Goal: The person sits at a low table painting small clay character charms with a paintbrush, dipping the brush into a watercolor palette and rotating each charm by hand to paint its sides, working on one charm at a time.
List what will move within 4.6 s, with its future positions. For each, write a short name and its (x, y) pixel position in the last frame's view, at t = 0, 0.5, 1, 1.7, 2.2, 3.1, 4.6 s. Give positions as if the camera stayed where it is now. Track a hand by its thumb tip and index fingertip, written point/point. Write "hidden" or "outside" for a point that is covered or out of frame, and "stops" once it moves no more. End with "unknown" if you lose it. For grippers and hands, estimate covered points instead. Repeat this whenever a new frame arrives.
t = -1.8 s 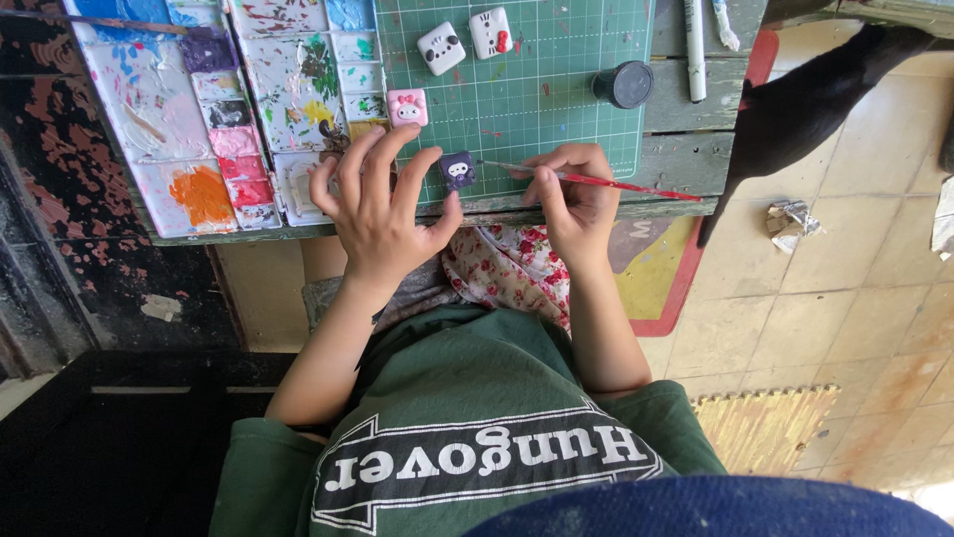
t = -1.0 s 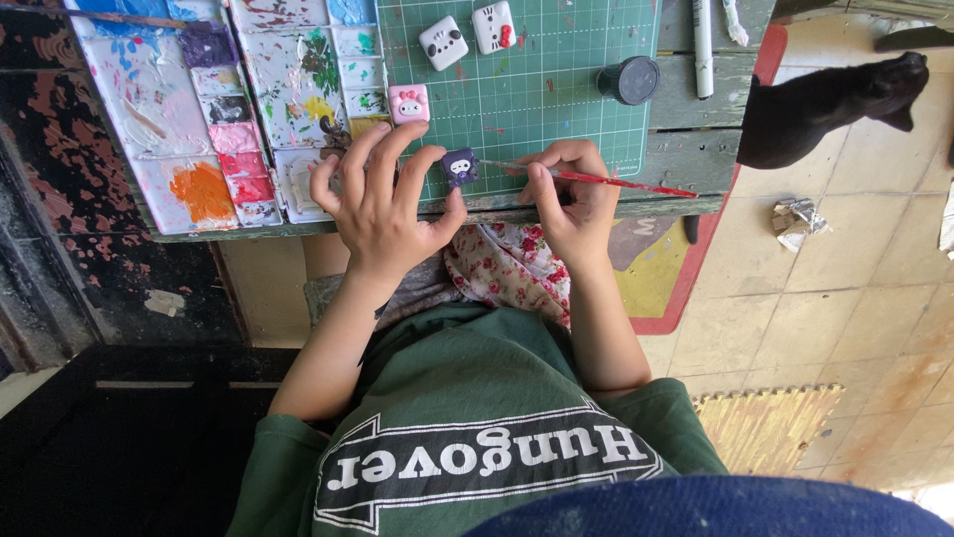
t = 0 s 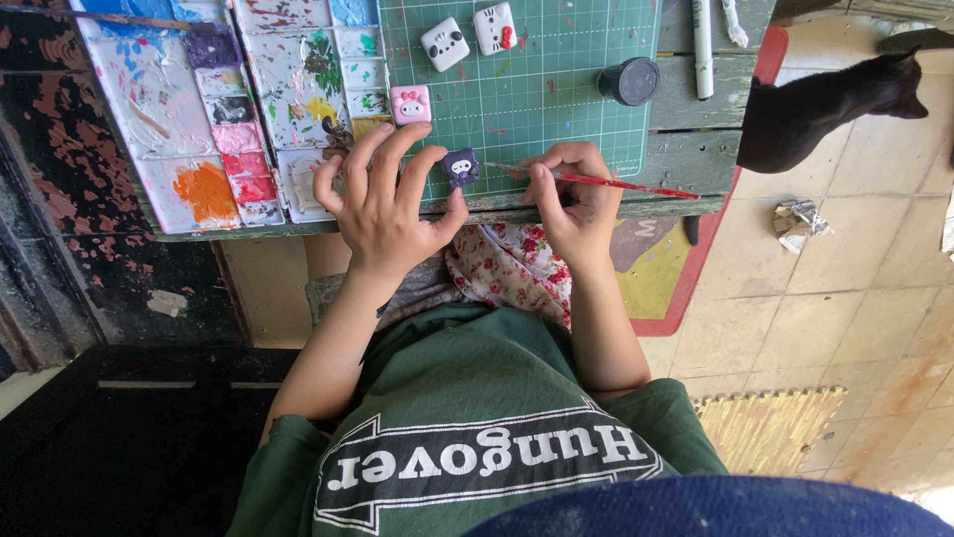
dark purple clay charm: (461, 167) (461, 167) (464, 167) (467, 177) (466, 184) stops
red-handled paintbrush: (592, 180) (591, 180) (597, 182) (613, 177) (599, 182) (601, 183) (611, 173)
left hand: (454, 180)/(434, 157) (454, 180)/(434, 156) (456, 180)/(436, 157) (463, 188)/(442, 162) (463, 195)/(444, 165) (466, 196)/(447, 168) (469, 198)/(453, 167)
right hand: (537, 167)/(548, 165) (536, 168)/(547, 165) (541, 168)/(551, 166) (576, 163)/(581, 159) (554, 181)/(558, 172) (556, 180)/(560, 173) (569, 164)/(572, 159)

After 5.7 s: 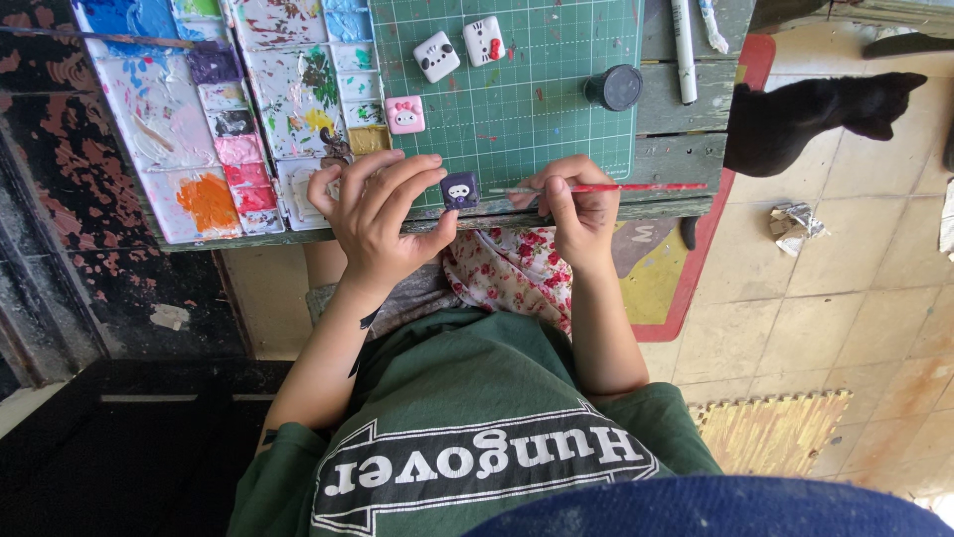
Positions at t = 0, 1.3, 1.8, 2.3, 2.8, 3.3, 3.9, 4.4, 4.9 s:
red-handled paintbrush: (596, 188) (584, 197) (584, 193) (579, 210) (580, 208) (567, 215) (574, 213) (565, 219) (576, 216)
left hand: (456, 200)/(437, 175) (452, 192)/(422, 183) (452, 191)/(421, 188) (452, 189)/(418, 186) stops
right hand: (555, 176)/(544, 181) (517, 183)/(532, 180) (519, 177)/(535, 172) (513, 191)/(518, 193) (521, 187)/(528, 187) (503, 202)/(518, 201) (507, 199)/(521, 198) (501, 201)/(516, 201) (514, 200)/(527, 201)

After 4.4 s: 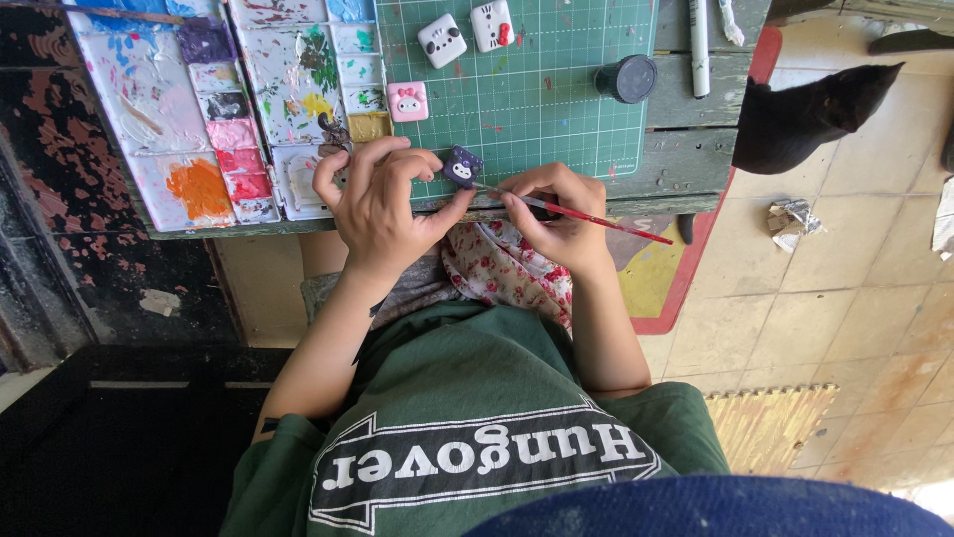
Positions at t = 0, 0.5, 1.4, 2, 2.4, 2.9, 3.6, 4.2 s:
red-handled paintbrush: (572, 213) (584, 210) (584, 201) (590, 201) (590, 201) (582, 203) (552, 216) (530, 213)
left hand: (471, 178)/(424, 169) (469, 180)/(427, 169) (467, 178)/(426, 164) (461, 176)/(424, 163) (452, 176)/(422, 171) (451, 176)/(425, 169) (456, 183)/(425, 172) (457, 183)/(427, 172)
right hand: (508, 194)/(524, 194) (521, 192)/(534, 194) (521, 177)/(536, 176) (528, 177)/(543, 178) (529, 176)/(537, 170) (522, 180)/(529, 175) (527, 190)/(532, 189) (504, 189)/(515, 191)

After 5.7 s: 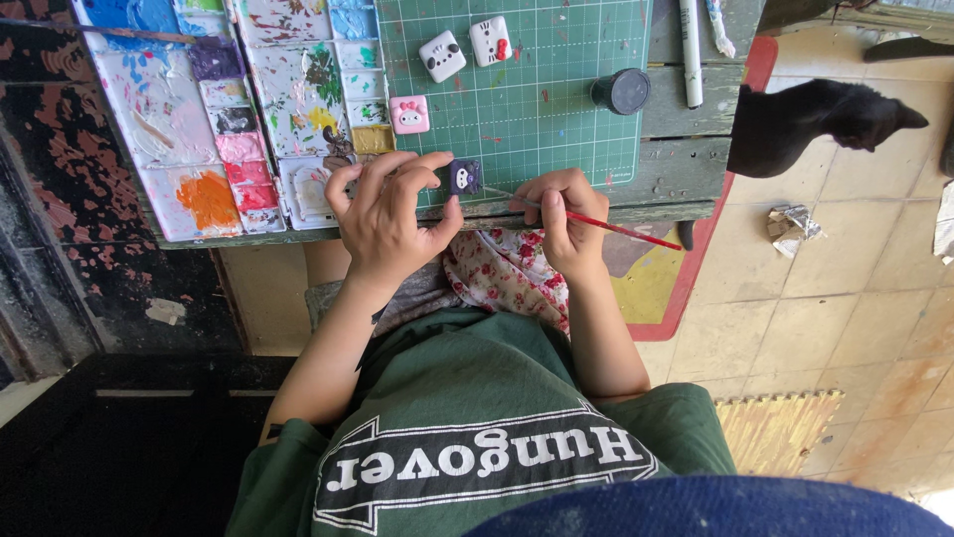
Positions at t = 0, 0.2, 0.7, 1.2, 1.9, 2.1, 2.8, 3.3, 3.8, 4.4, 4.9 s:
dark purple clay charm: (465, 178) (466, 178) (467, 178) (464, 182) (470, 186) (471, 186) (466, 180) (469, 180) (472, 185) (446, 211) (461, 240)
red-handled paintbrush: (583, 219) (583, 218) (584, 213) (598, 206) (602, 211) (606, 210) (577, 209) (603, 205) (613, 194) (616, 199) (639, 198)
left hand: (450, 188)/(427, 182) (451, 188)/(428, 182) (455, 190)/(428, 182) (471, 203)/(429, 188) (462, 199)/(429, 180) (466, 196)/(432, 180) (468, 198)/(432, 173) (463, 200)/(444, 153) (463, 201)/(443, 159) (441, 240)/(410, 176) (455, 262)/(421, 203)
right hand: (549, 184)/(537, 194) (549, 185)/(536, 198) (554, 182)/(536, 195) (573, 170)/(553, 187) (566, 175)/(554, 192) (572, 175)/(559, 191) (546, 179)/(541, 187) (571, 169)/(560, 185) (582, 154)/(566, 170) (581, 193)/(582, 191) (571, 195)/(570, 193)

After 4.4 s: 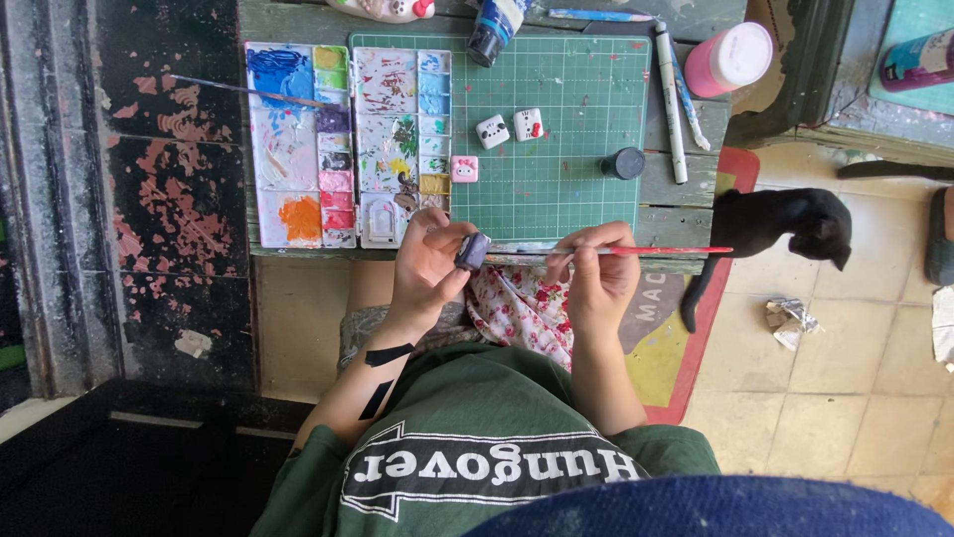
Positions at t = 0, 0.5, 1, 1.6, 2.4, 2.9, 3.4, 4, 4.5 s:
dark purple clay charm: (473, 251) (482, 275) (486, 273) (483, 268) (484, 271) (486, 273) stops
red-handled paintbrush: (611, 251) (629, 247) (615, 324) (619, 276) (617, 240) (629, 238) (642, 268) (638, 247) (633, 260)
left hand: (466, 273)/(446, 221) (476, 294)/(453, 243) (481, 291)/(457, 243) (478, 286)/(450, 242) (478, 289)/(451, 243) (482, 292)/(456, 247) stops
right hand: (583, 244)/(584, 244) (575, 241)/(574, 241) (561, 294)/(557, 291) (575, 254)/(569, 254) (558, 246)/(557, 253) (563, 245)/(567, 249) (556, 266)/(563, 266) (569, 245)/(576, 248) (564, 251)/(570, 252)

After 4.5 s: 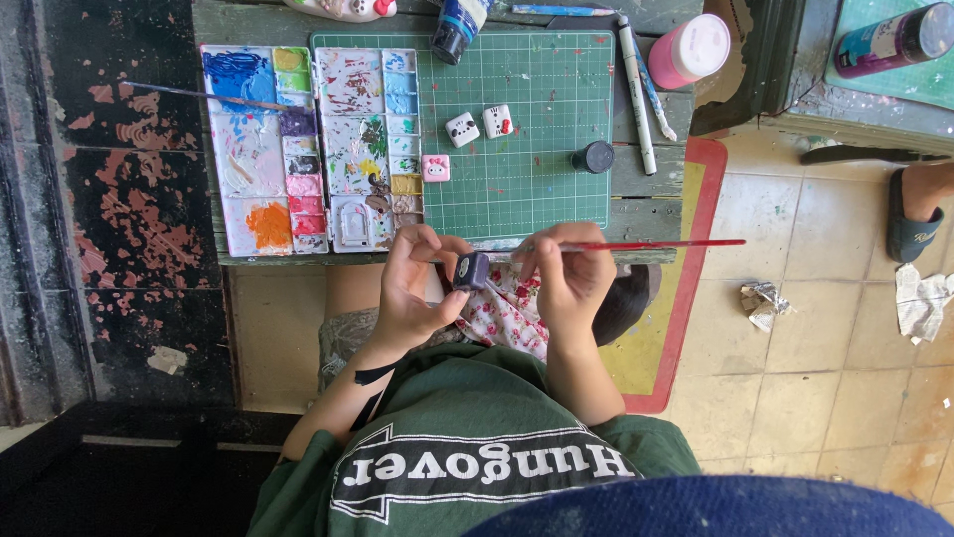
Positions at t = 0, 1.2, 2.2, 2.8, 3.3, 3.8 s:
dark purple clay charm: (471, 272) (472, 279) (482, 228) (477, 230) (480, 227) (479, 222)
red-handled paintbrush: (614, 246) (595, 234) (603, 243) (601, 242) (601, 238) (621, 250)
left hand: (466, 292)/(439, 246) (467, 295)/(441, 252) (479, 245)/(457, 215) (476, 247)/(449, 220) (479, 247)/(458, 213) (440, 245)/(426, 234)

